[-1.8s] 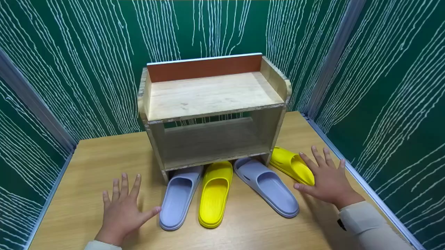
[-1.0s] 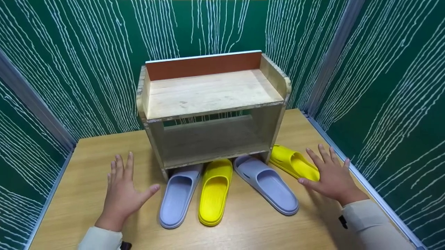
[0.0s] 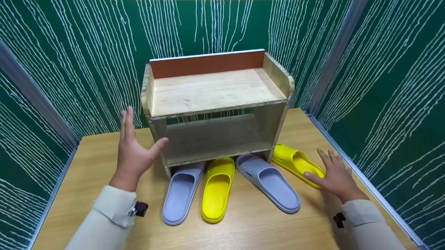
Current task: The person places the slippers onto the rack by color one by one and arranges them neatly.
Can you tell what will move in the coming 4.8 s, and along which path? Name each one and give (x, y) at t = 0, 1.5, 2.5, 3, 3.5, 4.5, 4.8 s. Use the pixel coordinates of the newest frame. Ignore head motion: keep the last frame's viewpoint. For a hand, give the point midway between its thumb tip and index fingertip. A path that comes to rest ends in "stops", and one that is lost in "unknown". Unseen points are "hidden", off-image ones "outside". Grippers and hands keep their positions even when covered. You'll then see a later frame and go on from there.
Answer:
yellow slipper: (299, 164) (299, 164) (298, 163) (299, 163) (302, 161) (313, 154) (316, 152)
left hand: (158, 121) (168, 100) stops
right hand: (319, 160) (324, 169) (319, 173) (318, 171) (322, 167) (338, 160) (344, 159)

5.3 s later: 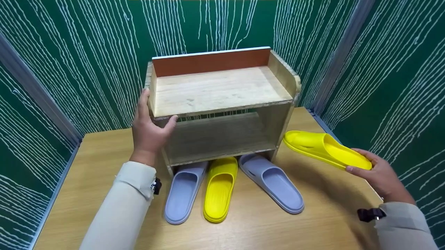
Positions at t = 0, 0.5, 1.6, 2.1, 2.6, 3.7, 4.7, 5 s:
yellow slipper: (327, 151) (330, 152) (301, 146) (297, 140) (293, 132) (290, 111) (287, 104) (284, 102)
right hand: (356, 157) (361, 157) (335, 148) (333, 144) (329, 138) (322, 121) (314, 116) (310, 114)

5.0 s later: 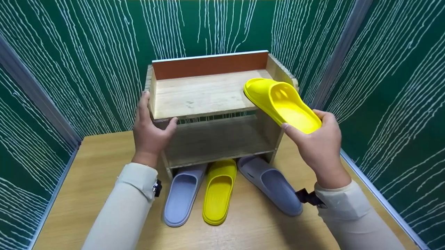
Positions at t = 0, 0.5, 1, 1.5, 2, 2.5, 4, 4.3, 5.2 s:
yellow slipper: (282, 105) (278, 101) (274, 97) (271, 94) (269, 91) stops
right hand: (307, 117) (301, 112) (296, 108) (292, 105) (289, 102) (288, 99) (287, 96) (293, 92) (311, 80)

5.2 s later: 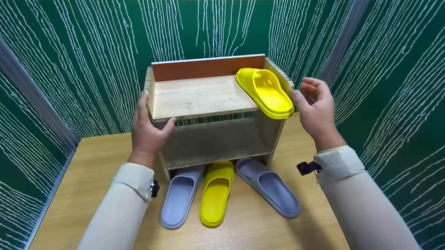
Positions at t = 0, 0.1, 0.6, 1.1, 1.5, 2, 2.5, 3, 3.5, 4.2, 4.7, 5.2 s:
left hand: (170, 104) (170, 103) (171, 111) (193, 140) (209, 160) (216, 172) (222, 190) (223, 197) (223, 200) (221, 205) stops
right hand: (307, 84) (306, 83) (306, 78) (302, 79) (298, 81) stops

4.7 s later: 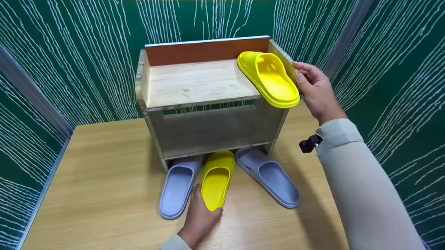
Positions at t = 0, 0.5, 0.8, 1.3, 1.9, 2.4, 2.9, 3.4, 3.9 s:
yellow slipper: (217, 182) (217, 182) (216, 183) (215, 183) (223, 180) (223, 174) (220, 164) (219, 154) (219, 140)
left hand: (220, 195) (219, 193) (219, 193) (214, 193) (216, 189) (212, 182) (206, 173) (204, 166) (201, 153)

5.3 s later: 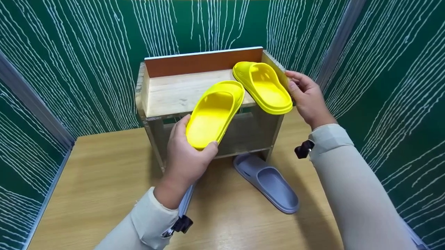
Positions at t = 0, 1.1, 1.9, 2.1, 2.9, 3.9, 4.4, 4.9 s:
yellow slipper: (215, 115) (225, 111) (230, 107) (231, 104) (229, 96) (227, 92) stops
left hand: (214, 129) (234, 127) (239, 123) (240, 121) (240, 111) (237, 106) (219, 105) (200, 110)

